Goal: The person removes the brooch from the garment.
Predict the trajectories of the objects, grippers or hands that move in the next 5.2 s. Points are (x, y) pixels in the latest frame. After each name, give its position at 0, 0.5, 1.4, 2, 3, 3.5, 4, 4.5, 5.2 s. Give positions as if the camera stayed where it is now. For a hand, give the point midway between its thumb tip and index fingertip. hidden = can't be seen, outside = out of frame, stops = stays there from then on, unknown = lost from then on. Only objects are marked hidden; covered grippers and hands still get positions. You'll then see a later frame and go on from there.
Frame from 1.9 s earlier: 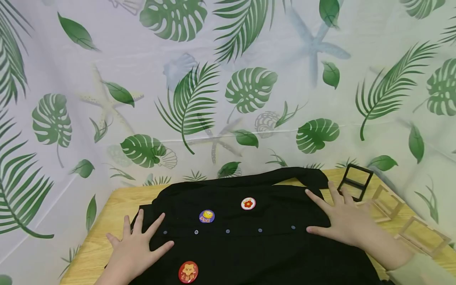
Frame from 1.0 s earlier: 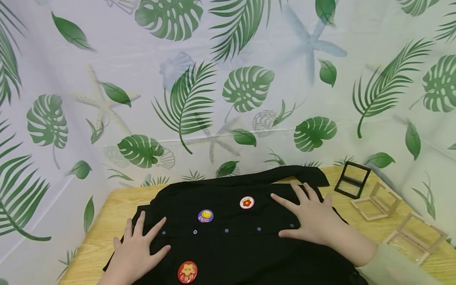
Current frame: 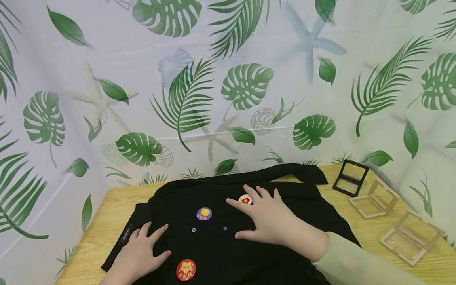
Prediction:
left hand: (182, 230) (181, 233) (182, 237) stops
right hand: (239, 211) (222, 223) (206, 238) (199, 259) (200, 269) (198, 266) stops

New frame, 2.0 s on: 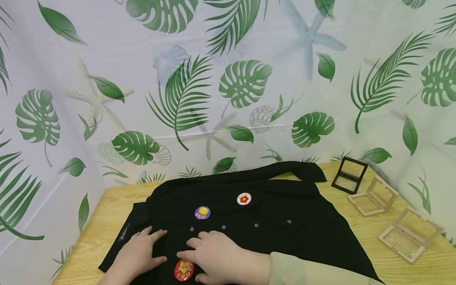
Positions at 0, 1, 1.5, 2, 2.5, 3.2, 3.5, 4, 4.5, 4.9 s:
round red badge with gold figure: (184, 270) (182, 272) (180, 272) (177, 268) (177, 270) (179, 270) (178, 270) (177, 267) stops
right hand: (197, 258) (198, 268) (197, 265) (195, 262) (197, 263) (198, 263) (196, 264) (194, 260) (196, 256) (195, 257)

